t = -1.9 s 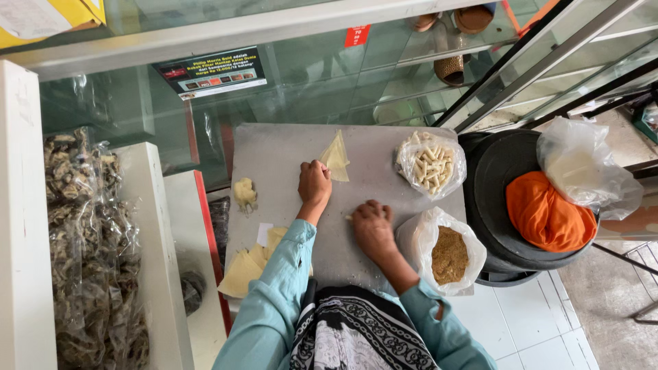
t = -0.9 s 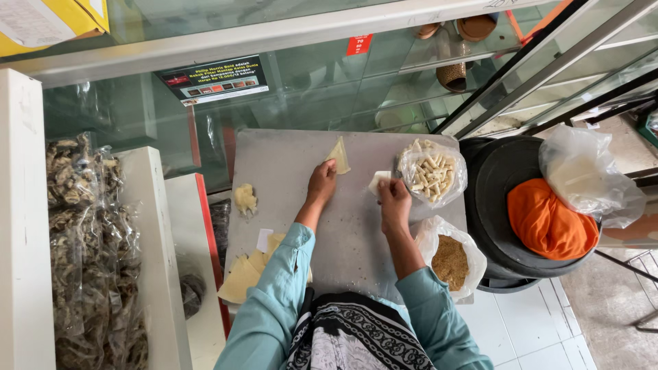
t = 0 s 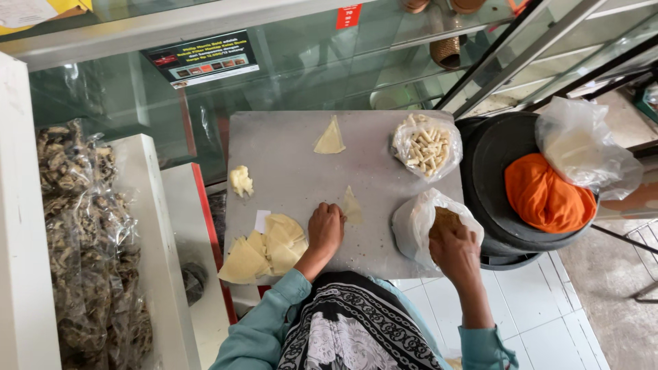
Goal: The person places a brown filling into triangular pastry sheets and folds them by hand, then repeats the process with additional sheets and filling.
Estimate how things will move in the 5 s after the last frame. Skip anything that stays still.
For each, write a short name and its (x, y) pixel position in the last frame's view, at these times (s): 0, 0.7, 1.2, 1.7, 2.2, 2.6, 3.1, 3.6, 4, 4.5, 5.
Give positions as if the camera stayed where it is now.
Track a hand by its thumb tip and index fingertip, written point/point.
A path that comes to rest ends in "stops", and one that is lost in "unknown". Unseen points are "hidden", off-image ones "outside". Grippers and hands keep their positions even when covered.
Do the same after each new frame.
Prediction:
triangular pastry sheet: (351, 208) (351, 208) (351, 208) (336, 221) (338, 221) (337, 221) (338, 221) (337, 218) stops
left hand: (345, 217)/(339, 215) (337, 225)/(331, 219) (335, 228)/(330, 224) (332, 229)/(327, 225) (330, 227)/(327, 221) (333, 228)/(333, 222) (336, 231)/(336, 223) (337, 232)/(339, 226) (339, 241)/(338, 228) (338, 227)/(336, 222) (334, 227)/(337, 223)
right hand: (433, 241)/(441, 228) (431, 237)/(432, 233) (386, 232)/(386, 231) (347, 237)/(338, 229) (356, 229)/(352, 223) (356, 235)/(353, 230) (355, 232)/(348, 226) (345, 233)/(344, 226) (349, 238)/(343, 227) (348, 228)/(343, 220) (344, 229)/(343, 225)

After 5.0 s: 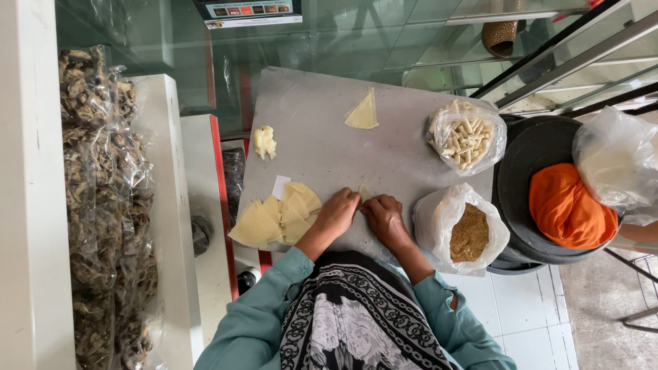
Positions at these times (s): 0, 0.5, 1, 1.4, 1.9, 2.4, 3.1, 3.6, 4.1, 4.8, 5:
triangular pastry sheet: (363, 194) (360, 197) (360, 197) (358, 197) (360, 197) (362, 192) (356, 190) (361, 178) hidden hidden hidden
left hand: (353, 206)/(357, 203) (359, 204)/(355, 201) (358, 203)/(353, 199) (351, 199)/(352, 196) (355, 198)/(353, 196) (353, 198)/(357, 193) (335, 178)/(335, 171) (354, 136)/(347, 129) (359, 124)/(352, 122) (362, 115)/(360, 122) (354, 108)/(355, 117)
right hand: (365, 210)/(364, 206) (365, 210)/(365, 206) (368, 205)/(365, 202) (362, 208)/(362, 201) (369, 203)/(364, 196) (371, 209)/(364, 193) (340, 222)/(361, 183) (358, 201)/(360, 176) (440, 151)/(446, 138) (368, 124)/(368, 113) (360, 124)/(369, 111)

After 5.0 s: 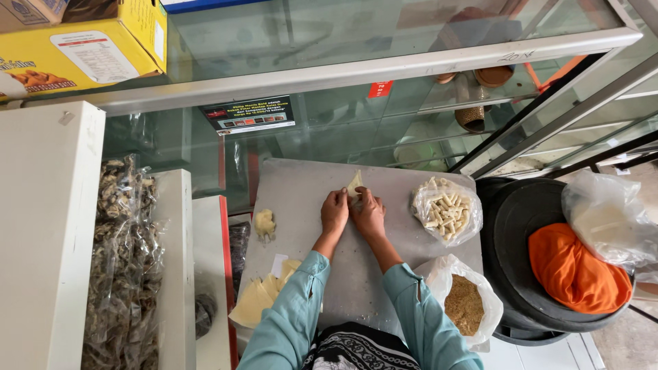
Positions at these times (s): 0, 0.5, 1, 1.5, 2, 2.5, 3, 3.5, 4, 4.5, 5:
triangular pastry sheet: (355, 186) (389, 193) (366, 265) (356, 292) (356, 292) (356, 292) (344, 295) (345, 293) (348, 291) stops
left hand: (344, 189)/(347, 195) (343, 188)/(350, 199) (343, 246)/(341, 244) (353, 286)/(347, 281) (351, 298)/(342, 287) (342, 288)/(339, 287) (337, 288)/(335, 284) (337, 289)/(335, 284) (341, 291)/(340, 285) (346, 293)/(345, 286) (348, 295)/(347, 287)
right hand: (351, 203)/(358, 190) (399, 189)/(399, 188) (362, 292)/(359, 281) (449, 314)/(454, 310) (451, 308)/(452, 305) (388, 303)/(389, 303) (353, 299)/(348, 294) (354, 291)/(353, 287) (364, 301)/(364, 297) (365, 297)/(361, 290) (357, 295)/(356, 289)

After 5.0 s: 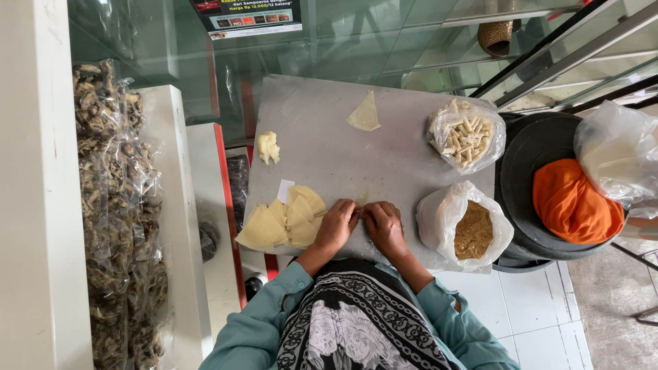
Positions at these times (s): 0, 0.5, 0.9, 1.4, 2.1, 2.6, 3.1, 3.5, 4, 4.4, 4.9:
triangular pastry sheet: (362, 201) (362, 202) (365, 199) (364, 198) (364, 200) (363, 199) (364, 198) (364, 196) (363, 190) (362, 177) (360, 180)
left hand: (358, 214)/(357, 206) (356, 223)/(357, 209) (353, 211)/(358, 205) (356, 204)/(356, 202) (359, 204)/(357, 202) (361, 198)/(357, 196) (359, 199)/(358, 197) (361, 198)/(359, 197) (355, 197)/(358, 191) (349, 181)/(349, 177) (348, 144)/(344, 138)
right hand: (366, 215)/(367, 208) (365, 219)/(363, 210) (368, 212)/(366, 206) (366, 212)/(365, 206) (369, 207)/(367, 206) (370, 204)/(369, 202) (369, 202)/(368, 198) (370, 199)/(368, 195) (374, 209)/(370, 189) (354, 191)/(369, 163) (346, 200)/(367, 167)

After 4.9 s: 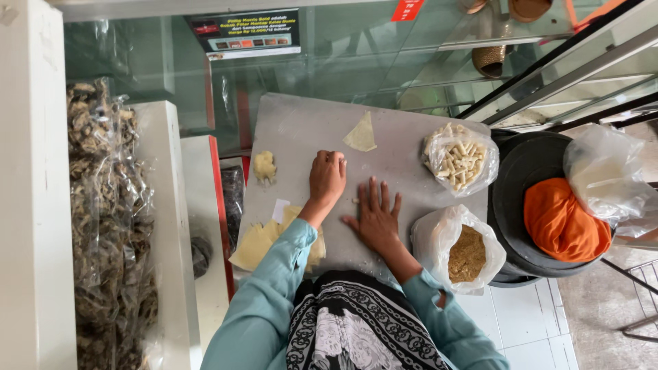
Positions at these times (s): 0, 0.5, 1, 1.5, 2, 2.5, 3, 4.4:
triangular pastry sheet: (361, 135) (368, 130) (407, 127) (369, 211) (360, 220) (360, 220) (356, 214) (356, 215)
left hand: (344, 162)/(340, 157) (358, 134)/(349, 131) (396, 125)/(391, 122) (356, 219)/(351, 212) (348, 227)/(342, 221) (347, 226)/(342, 222) (346, 225)/(341, 221) (351, 228)/(350, 222)
right hand: (343, 219)/(363, 185) (361, 212)/(360, 205) (481, 185)/(488, 174) (447, 262)/(452, 253) (446, 256)/(446, 248) (424, 234)/(423, 233) (365, 234)/(357, 225) (365, 230)/(364, 224)

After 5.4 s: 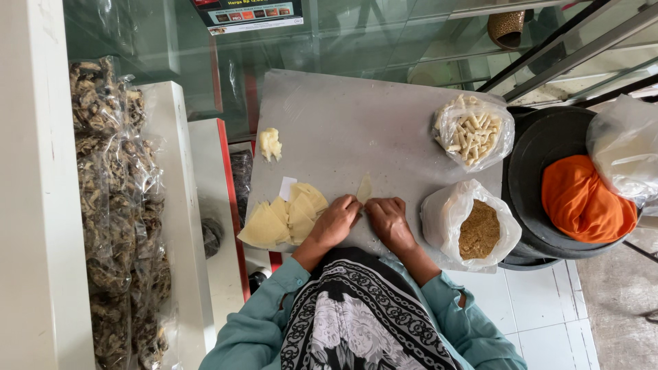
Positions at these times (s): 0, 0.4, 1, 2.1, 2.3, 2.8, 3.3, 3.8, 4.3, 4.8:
triangular pastry sheet: (364, 192) (364, 190) (364, 190) (363, 189) (363, 191) (363, 191) (362, 185) (363, 175) (361, 179) (372, 152)
left hand: (357, 215)/(359, 208) (357, 201)/(355, 194) (353, 204)/(356, 199) (356, 193)/(355, 191) (359, 197)/(356, 194) (358, 196)/(356, 191) (357, 190)/(357, 186) (348, 175)/(346, 172) (346, 181)/(344, 177) (336, 186)/(334, 182)
right hand: (371, 212)/(367, 204) (367, 203)/(367, 197) (366, 203)/(363, 199) (368, 200)/(366, 197) (369, 199)/(366, 197) (371, 198)/(366, 193) (372, 197)/(366, 187) (349, 189)/(371, 156) (350, 203)/(368, 169) (379, 159)/(380, 146)

